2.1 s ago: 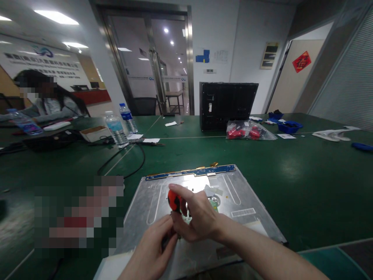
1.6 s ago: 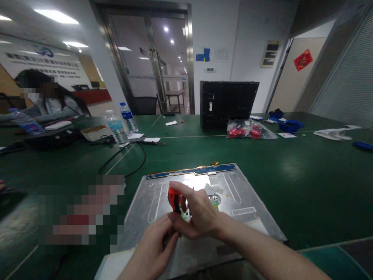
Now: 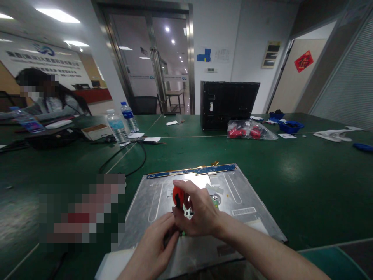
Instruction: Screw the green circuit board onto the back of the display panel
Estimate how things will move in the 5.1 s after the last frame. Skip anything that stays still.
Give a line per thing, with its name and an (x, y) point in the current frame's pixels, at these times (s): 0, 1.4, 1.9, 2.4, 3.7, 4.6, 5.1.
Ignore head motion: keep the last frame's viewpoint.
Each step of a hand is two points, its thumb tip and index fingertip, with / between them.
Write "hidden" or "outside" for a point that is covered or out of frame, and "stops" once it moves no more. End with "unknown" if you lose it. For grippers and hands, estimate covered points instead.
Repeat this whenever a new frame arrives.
right hand: (177, 211)/(173, 184) (173, 213)/(173, 183) (171, 217)/(173, 187) (170, 218)/(173, 190) (178, 213)/(172, 188) (171, 217)/(170, 190) (175, 211)/(173, 187)

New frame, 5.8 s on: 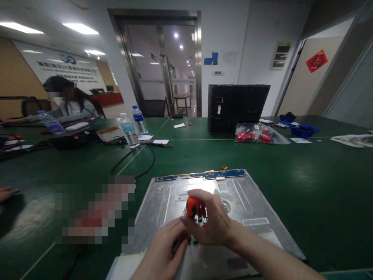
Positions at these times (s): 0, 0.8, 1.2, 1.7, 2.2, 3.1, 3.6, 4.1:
orange and black screwdriver: (192, 208) (189, 207) (190, 209) (189, 209) (187, 213) (192, 210) (190, 216) (190, 211)
right hand: (186, 219)/(187, 196) (190, 221)/(183, 194) (186, 218)/(184, 194) (190, 221)/(182, 194) (179, 226)/(179, 196) (181, 221)/(185, 200) (182, 226)/(181, 203) (187, 221)/(184, 199)

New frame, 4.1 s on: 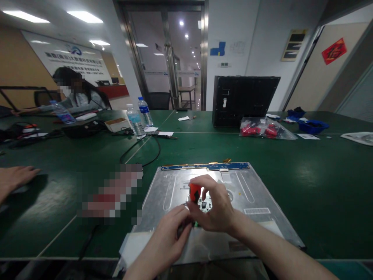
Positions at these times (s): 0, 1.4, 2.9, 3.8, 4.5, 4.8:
right hand: (191, 204)/(189, 183) (191, 200)/(185, 179) (183, 204)/(186, 183) (187, 202)/(187, 176) (189, 203)/(186, 176) (186, 205)/(189, 180)

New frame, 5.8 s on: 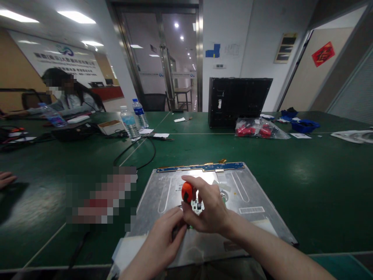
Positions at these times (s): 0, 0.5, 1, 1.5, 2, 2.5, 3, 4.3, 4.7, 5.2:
right hand: (186, 203)/(182, 179) (177, 204)/(178, 177) (176, 205)/(178, 179) (177, 206)/(179, 180) (179, 207)/(180, 180) (184, 205)/(181, 178) (184, 202)/(183, 171) (187, 202)/(184, 176) (184, 201)/(184, 171) (180, 202)/(179, 174)

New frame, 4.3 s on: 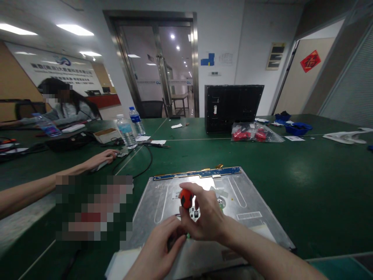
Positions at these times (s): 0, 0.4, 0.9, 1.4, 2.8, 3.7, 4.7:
right hand: (183, 210)/(179, 185) (180, 210)/(179, 179) (176, 212)/(174, 182) (172, 215)/(173, 185) (180, 215)/(175, 186) (175, 218)/(176, 188) (171, 217)/(173, 184)

